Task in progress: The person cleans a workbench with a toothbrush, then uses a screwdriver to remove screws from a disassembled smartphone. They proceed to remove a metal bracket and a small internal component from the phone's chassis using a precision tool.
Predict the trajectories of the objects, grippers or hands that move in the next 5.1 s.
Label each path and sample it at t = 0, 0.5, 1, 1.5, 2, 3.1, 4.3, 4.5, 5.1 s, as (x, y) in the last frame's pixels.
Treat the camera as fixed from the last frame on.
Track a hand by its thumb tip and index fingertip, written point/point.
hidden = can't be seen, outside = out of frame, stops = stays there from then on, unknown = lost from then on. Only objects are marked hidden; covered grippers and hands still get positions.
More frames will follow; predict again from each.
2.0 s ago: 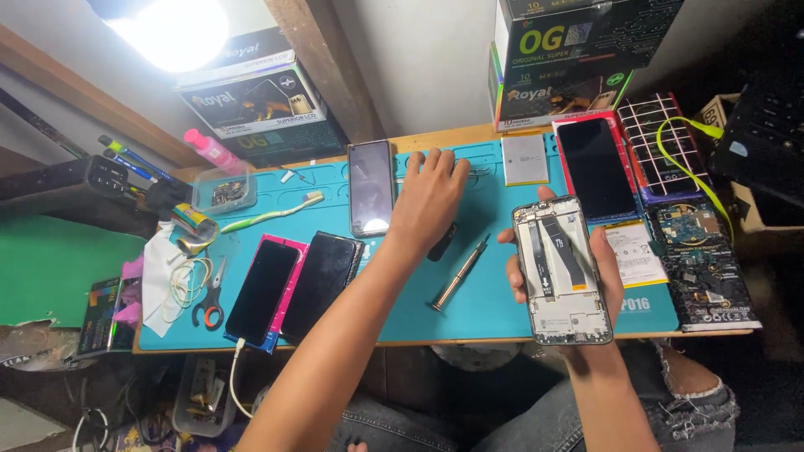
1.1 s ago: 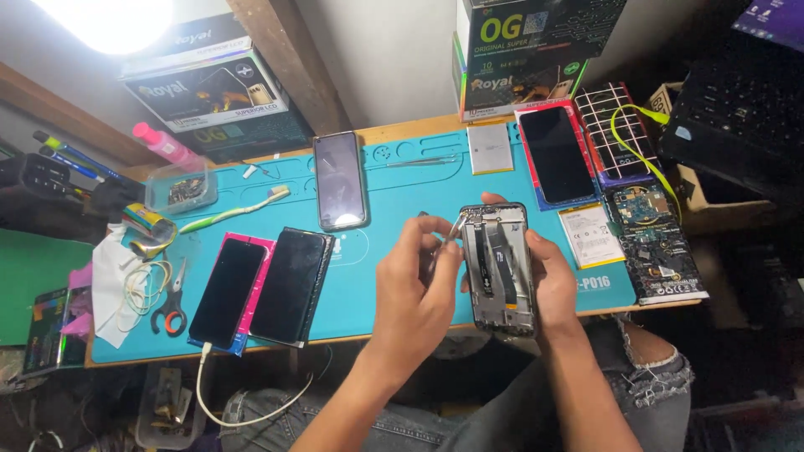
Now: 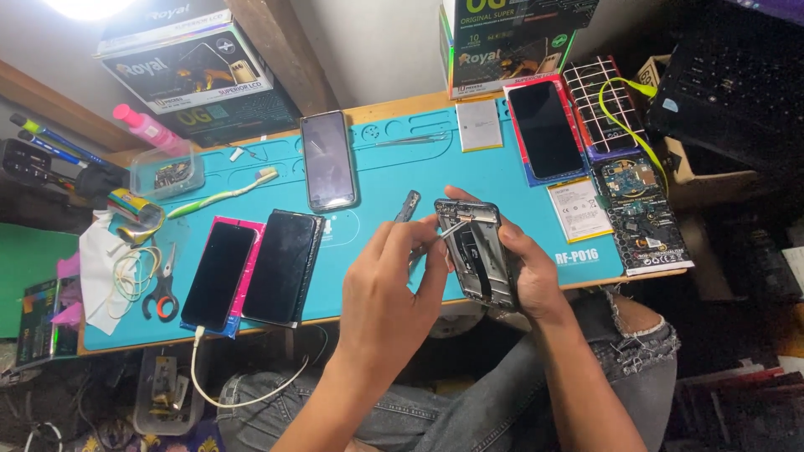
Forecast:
disassembled smartphone chassis with black screen: (479, 255) (479, 260) (477, 267) (476, 237) (487, 248) (524, 207) (499, 232) (493, 238) (495, 245)
metal tweezers: (441, 237) (442, 241) (438, 249) (428, 250) (451, 259) (432, 280) (454, 224) (456, 223) (459, 235)
left hand: (436, 246)/(437, 239) (440, 245)/(437, 241) (439, 254)/(435, 249) (439, 246)/(436, 250) (446, 264)/(446, 260) (444, 280)/(441, 280) (458, 228)/(453, 231) (458, 225)/(458, 227) (462, 236)/(458, 232)
right hand: (501, 231)/(447, 187) (495, 236)/(436, 197) (495, 237)/(435, 209) (471, 283)/(442, 194) (493, 286)/(450, 214) (550, 180)/(560, 155) (541, 180)/(459, 168) (530, 194)/(452, 179) (529, 210)/(447, 190)

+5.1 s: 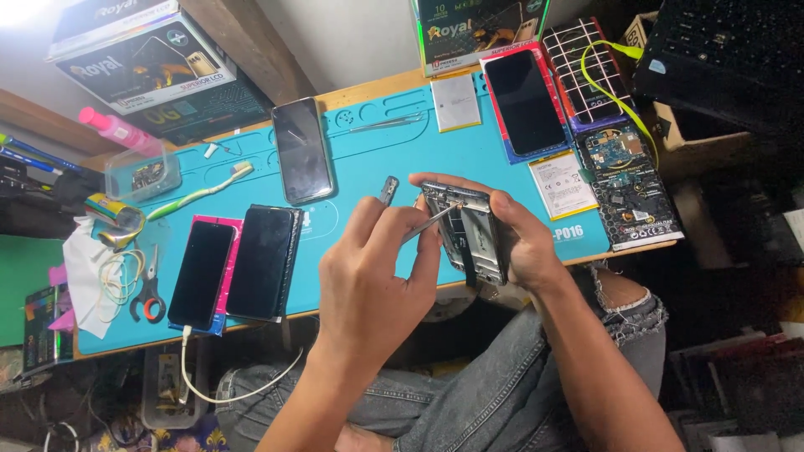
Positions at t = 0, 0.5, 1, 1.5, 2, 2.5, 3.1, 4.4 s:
disassembled smartphone chassis with black screen: (466, 232) (463, 236) (488, 213) (485, 205) (483, 206) (468, 211) (463, 209) (473, 215)
metal tweezers: (426, 225) (421, 228) (293, 195) (281, 174) (268, 153) (254, 129) (281, 153) hidden
left hand: (429, 225)/(423, 222) (425, 229)/(419, 229) (314, 185)/(300, 187) (329, 132)/(288, 142) (323, 136)/(294, 145) (239, 149)/(257, 135) (289, 150)/(273, 152) (319, 121)/(271, 140)
right hand: (495, 194)/(417, 177) (488, 203)/(410, 188) (532, 157)/(451, 143) (529, 150)/(456, 136) (524, 151)/(453, 136) (504, 153)/(438, 144) (495, 149)/(436, 147) (512, 155)/(449, 152)

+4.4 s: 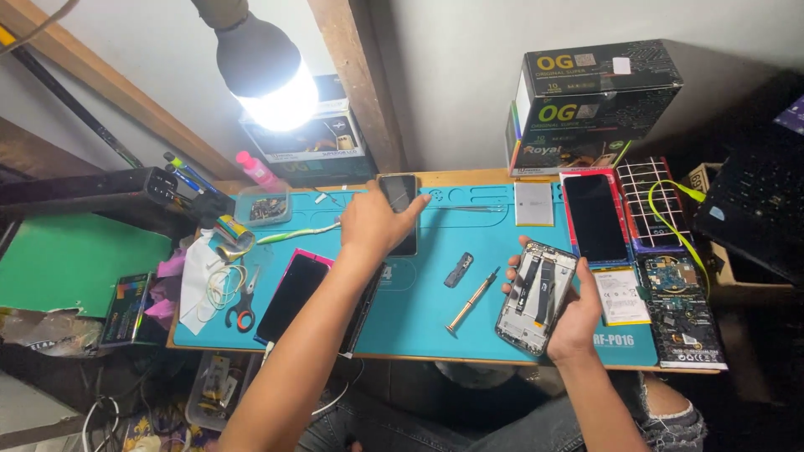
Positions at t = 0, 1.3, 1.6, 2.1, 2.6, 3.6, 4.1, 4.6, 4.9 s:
disassembled smartphone chassis with black screen: (538, 299) (539, 297) (537, 296) (538, 296) (539, 295) (538, 294) (539, 293) (517, 312) (510, 327)
left hand: (425, 196)/(377, 198) (413, 188)/(374, 190) (393, 162)/(384, 169) (417, 197)/(376, 192) (418, 204)/(384, 199) (394, 178)/(369, 191) (429, 283)/(438, 266) (476, 304)/(492, 287) (477, 318)/(477, 318)
right hand: (584, 258)/(524, 240) (586, 259)/(525, 240) (584, 260)/(524, 239) (584, 259)/(525, 239) (585, 258)/(525, 240) (585, 256)/(524, 238) (583, 256)/(524, 238) (550, 270)/(491, 254) (543, 289)/(482, 265)

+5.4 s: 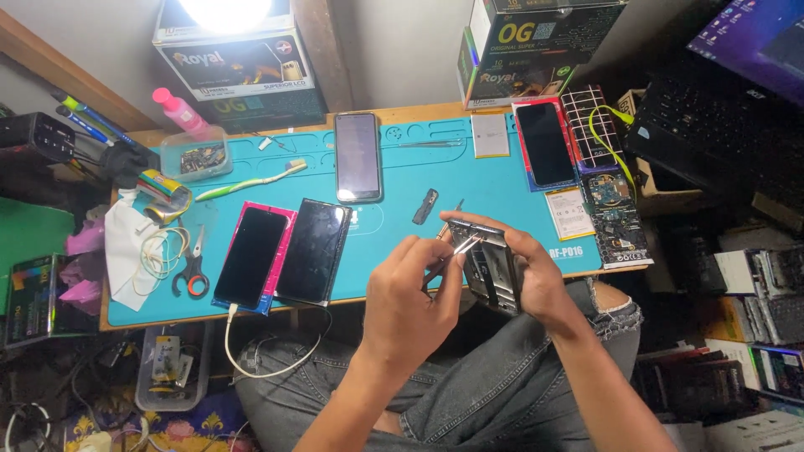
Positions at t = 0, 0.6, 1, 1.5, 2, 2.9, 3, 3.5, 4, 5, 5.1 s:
disassembled smartphone chassis with black screen: (486, 266) (492, 254) (490, 251) (491, 248) (495, 248) (502, 238) (500, 240) (513, 244) (512, 241) (482, 221) (485, 220)
metal tweezers: (452, 256) (460, 248) (464, 241) (466, 239) (467, 239) (435, 268) (438, 268) (448, 263) (439, 264) (400, 251) (404, 253)
left hand: (457, 261)/(455, 260) (454, 259)/(454, 259) (459, 247)/(452, 256) (464, 244)/(457, 250) (469, 241)/(464, 248) (463, 260)/(457, 262) (467, 258)/(464, 260) (464, 263)/(472, 260) (467, 259)/(464, 252) (423, 255)/(421, 250) (430, 256)/(426, 253)
right hand: (505, 230)/(438, 208) (503, 212)/(438, 203) (493, 211)/(441, 219) (499, 208)/(444, 218) (501, 209)/(446, 216) (467, 267)/(479, 199) (463, 265)/(476, 201) (458, 278)/(469, 205) (454, 267)/(461, 202) (569, 223)/(555, 179) (573, 220)/(564, 176)

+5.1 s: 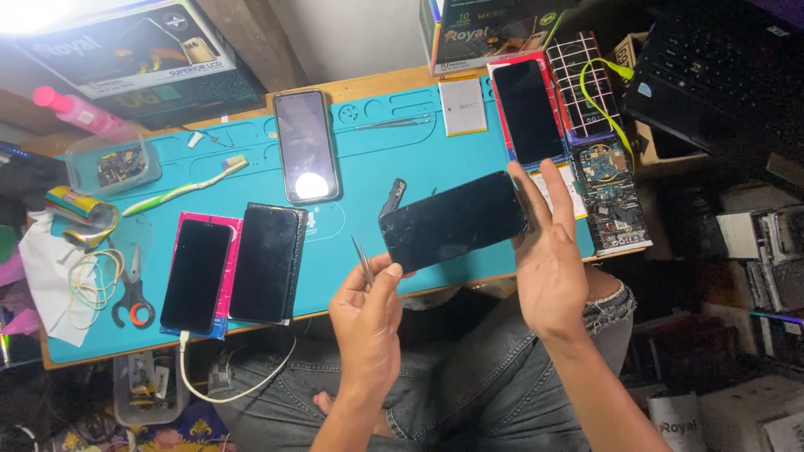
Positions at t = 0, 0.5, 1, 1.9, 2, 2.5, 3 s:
disassembled smartphone chassis with black screen: (454, 222) (468, 217) (481, 279) (508, 188) (508, 188) (505, 188) (501, 191)
metal tweezers: (364, 264) (385, 276) (373, 252) (424, 282) (426, 277) (429, 266) (434, 264)
left hand: (394, 266)/(392, 259) (417, 270)/(412, 265) (401, 262)/(409, 253) (430, 283)/(429, 288) (431, 279)/(428, 287) (434, 269)/(418, 279) (440, 267)/(422, 280)
right hand: (555, 227)/(546, 164) (595, 219)/(508, 172) (490, 199)/(403, 251) (569, 179)/(467, 154) (570, 181)/(466, 155) (560, 193)/(456, 158) (553, 200)/(453, 167)

